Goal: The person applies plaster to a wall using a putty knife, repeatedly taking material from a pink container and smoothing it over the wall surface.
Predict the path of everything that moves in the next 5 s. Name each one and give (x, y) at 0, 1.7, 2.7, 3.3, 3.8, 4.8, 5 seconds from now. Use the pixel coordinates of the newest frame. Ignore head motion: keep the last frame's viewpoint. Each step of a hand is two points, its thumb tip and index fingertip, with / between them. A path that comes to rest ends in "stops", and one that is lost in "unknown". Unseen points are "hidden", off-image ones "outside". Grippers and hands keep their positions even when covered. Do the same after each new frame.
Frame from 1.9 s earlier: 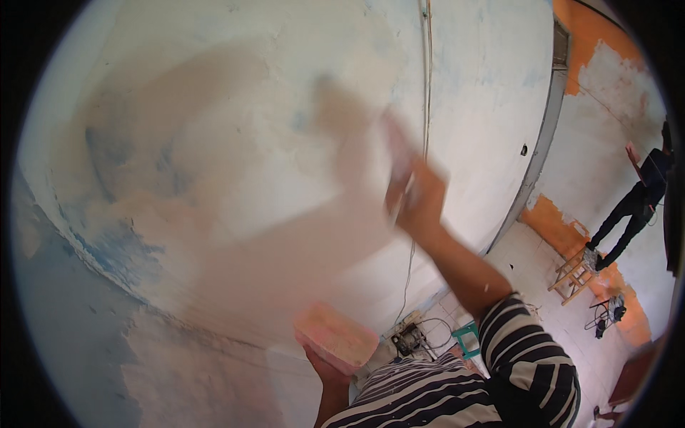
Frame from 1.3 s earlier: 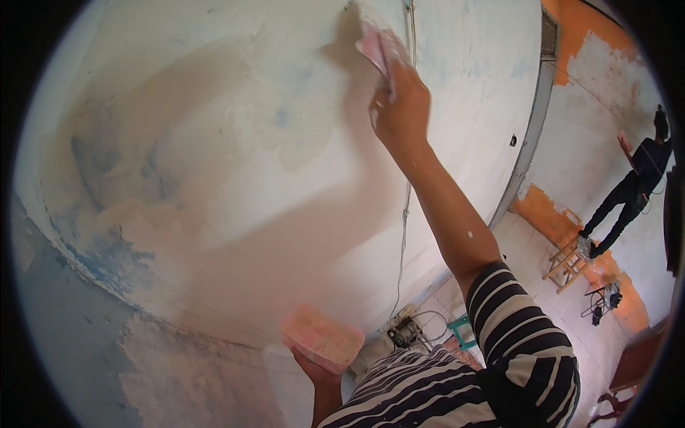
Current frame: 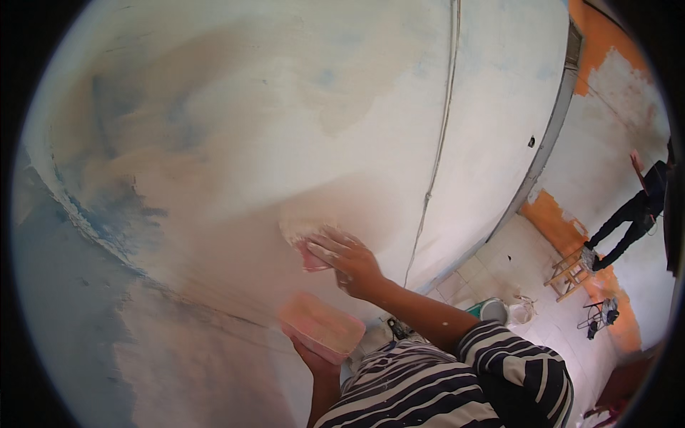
pink plastic container: (321, 327) (327, 339) (316, 339) (306, 345) (308, 343) (308, 334) (311, 335)
putty knife with red grip: (308, 238) (397, 82) (401, 71) (409, 56) (413, 136) (345, 185) (412, 164)
left hand: (288, 330)/(306, 307) (293, 340)/(312, 318) (284, 341)/(301, 320) (277, 347)/(294, 327) (278, 345)/(293, 325) (281, 335)/(296, 319) (283, 335)/(298, 316)
right hand: (345, 244)/(321, 230) (386, 138)/(381, 122) (406, 125)/(397, 101) (413, 111)/(410, 79) (419, 171)/(417, 145) (352, 223)/(345, 193) (406, 175)/(409, 147)

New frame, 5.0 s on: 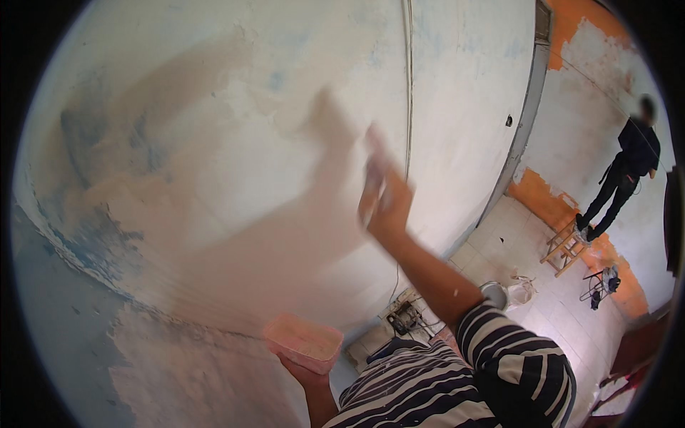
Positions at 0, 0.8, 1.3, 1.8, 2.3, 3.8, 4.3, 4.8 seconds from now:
pink plastic container: (303, 341) (294, 343) (241, 329) hidden hidden hidden (277, 354) (278, 357)
putty knife with red grip: (377, 155) (324, 272) (301, 319) (283, 338) (264, 362) (320, 307) (420, 81) (397, 94)
left hand: (275, 344)/(288, 323) (264, 356)/(273, 331) (222, 365)/(219, 326) unknown
right hand: (371, 168)/(371, 139) (340, 270)/(331, 261) (332, 325)/(313, 320) (307, 331)/(285, 317) (284, 364)/(262, 352) (338, 305)/(328, 276) (413, 96)/(417, 66) (395, 116)/(397, 75)

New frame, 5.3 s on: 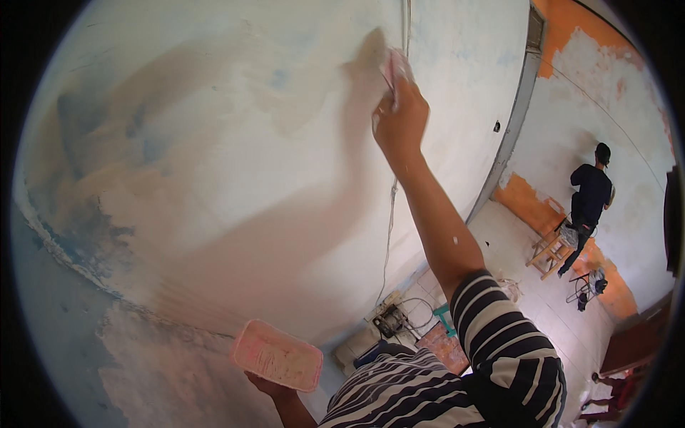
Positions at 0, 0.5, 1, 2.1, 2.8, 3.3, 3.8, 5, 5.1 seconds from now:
pink plastic container: (277, 356) (283, 353) (284, 351) (296, 350) (306, 347) (300, 352) (293, 355) (301, 341) (304, 339)
putty knife with red grip: (395, 66) (362, 75) (329, 132) (359, 158) (320, 101) (290, 139) (272, 172) (369, 71) (402, 2)
left hand: (241, 368)/(250, 339) (247, 367)/(258, 339) (249, 364)/(259, 338) (261, 359)/(272, 333) (270, 355)/(285, 330) (267, 362)/(280, 336) (259, 365)/(270, 336) (264, 350)/(274, 323) (269, 347)/(281, 323)
right hand: (386, 96)/(390, 58) (349, 117)/(353, 83) (324, 173)/(321, 133) (355, 176)/(347, 158) (324, 146)/(322, 135) (301, 172)/(294, 154) (298, 200)/(279, 183) (368, 87)/(359, 59) (388, 28)/(382, 13)

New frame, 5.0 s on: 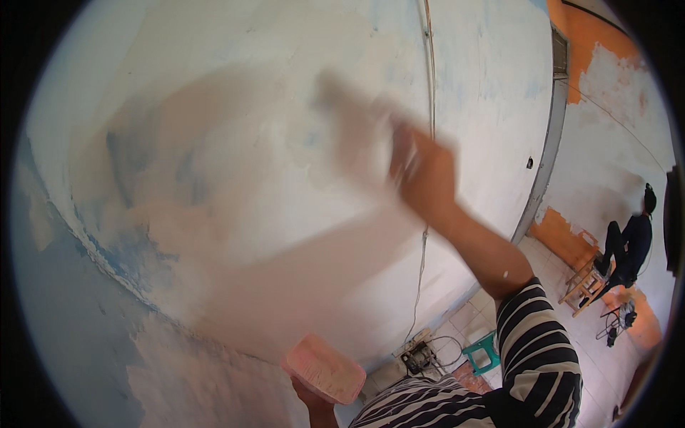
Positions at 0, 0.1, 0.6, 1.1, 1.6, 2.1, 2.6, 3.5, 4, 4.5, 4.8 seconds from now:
pink plastic container: (324, 369) (328, 368) (336, 348) (329, 311) (308, 318) hidden hidden hidden hidden hidden hidden
putty knife with red grip: (396, 131) (424, 56) (410, 231) (392, 315) (391, 313) (384, 313) (390, 294) (354, 341) (360, 337) (361, 346) (360, 351)
left hand: (288, 374)/(301, 351) (293, 371)/(308, 351) (297, 354)/(309, 330) (295, 335)/(304, 304) (285, 361)/(273, 326) unknown
right hand: (395, 147)/(386, 119) (413, 84)/(407, 68) (426, 241)/(420, 235) (420, 320)/(405, 318) (409, 327)/(398, 322) (408, 319)/(395, 313) (410, 294)/(404, 289) (379, 345)/(356, 331) (398, 340)/(362, 326) (383, 348)/(357, 332) (376, 342)/(351, 337)

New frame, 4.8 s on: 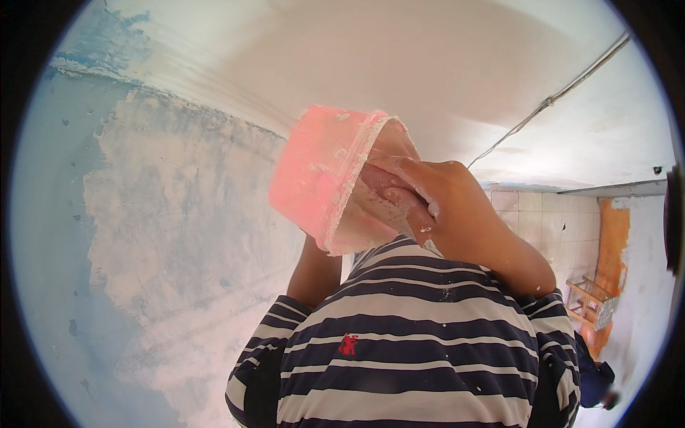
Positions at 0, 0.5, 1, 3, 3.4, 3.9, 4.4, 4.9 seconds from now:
pink plastic container: hidden hidden (372, 152) (348, 163) (349, 164) (346, 171) (339, 171) (332, 168)
putty knife with red grip: (383, 195) (400, 182) (463, 163) hidden hidden hidden outside outside
right hand: (413, 193)/(383, 165) (426, 172)/(415, 136) (488, 173)/(486, 124) unknown

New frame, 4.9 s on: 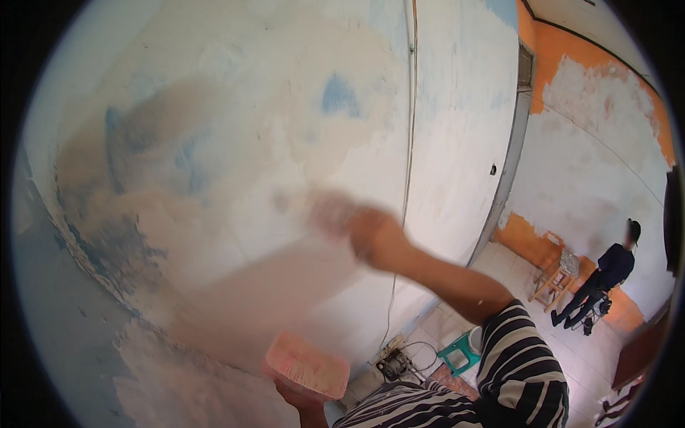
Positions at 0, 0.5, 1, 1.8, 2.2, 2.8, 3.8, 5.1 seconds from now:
putty knife with red grip: (326, 212) (331, 200) (375, 190) (326, 186) (367, 84) (340, 154) (352, 160) (382, 127)
right hand: (355, 220)/(331, 204) (362, 220)/(343, 200) (377, 199)/(359, 178) (341, 215)/(326, 201) (378, 132)/(367, 105) (355, 195)/(343, 180) (359, 198)/(350, 184) (371, 147)/(359, 118)

